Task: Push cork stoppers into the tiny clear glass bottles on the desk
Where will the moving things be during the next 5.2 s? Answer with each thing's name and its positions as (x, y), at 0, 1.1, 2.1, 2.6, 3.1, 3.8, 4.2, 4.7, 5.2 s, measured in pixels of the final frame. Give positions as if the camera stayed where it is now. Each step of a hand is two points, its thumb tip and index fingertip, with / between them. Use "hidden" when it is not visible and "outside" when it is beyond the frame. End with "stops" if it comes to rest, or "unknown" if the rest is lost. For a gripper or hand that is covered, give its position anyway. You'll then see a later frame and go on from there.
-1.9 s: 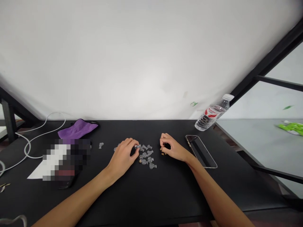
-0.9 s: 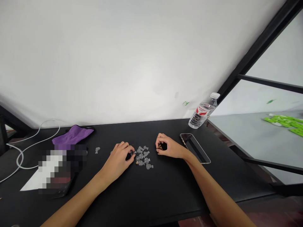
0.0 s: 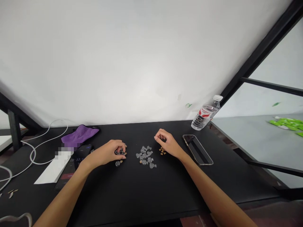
tiny clear glass bottle: (122, 152) (139, 151) (138, 149) (137, 149) hidden hidden hidden hidden hidden
tiny clear glass bottle: (144, 162) (144, 162) (144, 162) (144, 162) (144, 162) (144, 162) (139, 151) (141, 155) (140, 155)
small cork stopper: (141, 162) (141, 162) (141, 162) (141, 162) (141, 162) (141, 162) (142, 158) (145, 153) (151, 147)
left hand: (126, 156)/(124, 155) (141, 152)/(140, 152) (139, 150)/(141, 149) (138, 150)/(140, 149) (139, 150)/(141, 150) (137, 160)/(147, 160) (140, 155)/(142, 153) (142, 156)/(142, 156) (141, 158)/(141, 158)
right hand: (155, 136)/(158, 141) (151, 145)/(154, 150) (162, 146)/(162, 146) (161, 141)/(163, 145) (156, 133)/(156, 137) (156, 134)/(157, 140) (151, 141)/(154, 146) (146, 149)/(149, 154) (150, 145)/(155, 150)

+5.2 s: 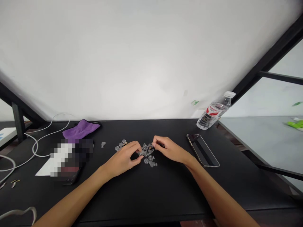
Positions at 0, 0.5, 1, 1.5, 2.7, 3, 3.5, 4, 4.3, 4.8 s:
tiny clear glass bottle: hidden hidden hidden hidden (126, 142) (142, 148) (142, 150) (136, 145) (136, 145) (139, 149)
left hand: (142, 155)/(141, 155) (141, 160)/(142, 159) (142, 162)/(144, 160) (143, 162)/(145, 158) (130, 141)/(131, 140) (143, 149)/(143, 147) (145, 151)/(142, 153) (137, 145)/(136, 146) (137, 145)/(138, 146) (138, 145)/(141, 143)
right hand: (152, 143)/(157, 148) (154, 144)/(153, 145) (150, 148)/(149, 150) (153, 143)/(153, 146) (156, 140)/(159, 145) (148, 145)/(149, 150) (145, 148)/(149, 153) (159, 138)/(161, 141) (161, 142)/(162, 144) (163, 143)/(163, 145)

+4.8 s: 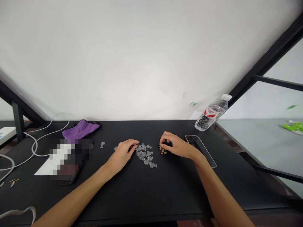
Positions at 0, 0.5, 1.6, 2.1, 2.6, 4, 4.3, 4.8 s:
left hand: (137, 145)/(140, 143) (132, 142)/(136, 142) (142, 150)/(142, 149) (141, 150)/(141, 150) (144, 151)/(146, 147) (129, 140)/(132, 141) (130, 140)/(133, 142) (125, 138)/(126, 140)
right hand: (161, 144)/(162, 146) (162, 144)/(163, 146) (146, 147)/(147, 151) (149, 144)/(152, 150) (158, 139)/(158, 141) (159, 137)/(154, 136) (154, 141)/(145, 139) (153, 144)/(143, 143)

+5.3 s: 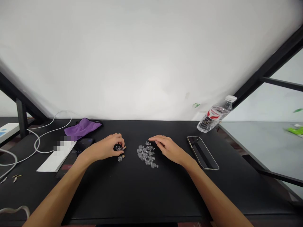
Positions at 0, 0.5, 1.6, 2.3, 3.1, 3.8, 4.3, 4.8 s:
tiny clear glass bottle: (119, 148) (138, 147) (141, 148) (141, 154) (141, 162) (141, 162) (141, 162) hidden
tiny clear glass bottle: hidden hidden hidden hidden hidden (121, 147) (125, 145) (145, 156)
small cork stopper: hidden hidden hidden hidden hidden hidden (129, 145) (150, 157)
left hand: (122, 151)/(123, 149) (138, 149)/(140, 148) (143, 150)/(144, 148) (143, 155)/(145, 153) (133, 147)/(135, 146) (125, 146)/(120, 149) (127, 146)/(127, 146) (146, 159)/(148, 158)
right hand: (158, 141)/(148, 140) (154, 141)/(146, 137) (148, 146)/(147, 150) (161, 138)/(161, 140) (161, 143)/(160, 145) (160, 143)/(162, 145) (160, 143)/(161, 145) (159, 142)/(159, 144)

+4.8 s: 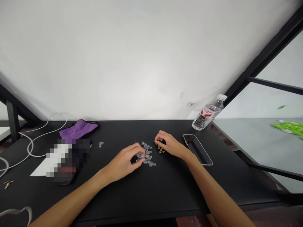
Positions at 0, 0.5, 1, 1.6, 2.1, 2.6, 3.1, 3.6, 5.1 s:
tiny clear glass bottle: (142, 156) (139, 152) (139, 154) (134, 157) (134, 157) (134, 157) (134, 157) hidden hidden
tiny clear glass bottle: (117, 159) (117, 159) (117, 159) (117, 159) (117, 159) (118, 158) (119, 157) (136, 148) hidden
small cork stopper: (147, 156) (147, 148) hidden hidden hidden hidden hidden hidden hidden
left hand: (143, 159)/(145, 157) (142, 154)/(144, 152) (141, 156)/(141, 155) (134, 159)/(135, 158) (125, 152)/(125, 149) (121, 157)/(119, 155) (122, 159)/(120, 155) (135, 151)/(139, 151) (134, 145)/(135, 147)
right hand: (156, 141)/(156, 143) (149, 144)/(151, 149) (150, 145)/(152, 150) (161, 141)/(161, 142) (160, 142)/(160, 144) (159, 141)/(160, 143) (160, 140)/(159, 143) (158, 138)/(158, 142) (160, 139)/(161, 140)

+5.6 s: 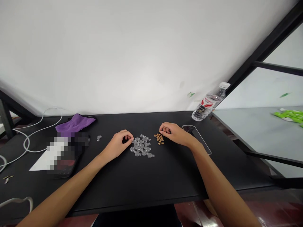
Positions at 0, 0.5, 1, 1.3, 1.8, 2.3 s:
left hand: (133, 138)/(134, 141) (136, 139)/(138, 136) (137, 141)/(140, 135) (144, 162)/(146, 135) (152, 164)/(156, 142) (149, 156)/(156, 148)
right hand: (160, 131)/(161, 133) (163, 135)/(164, 136) (160, 132)/(162, 135) (153, 130)/(151, 130) (153, 126)/(150, 129) (154, 124)/(152, 127)

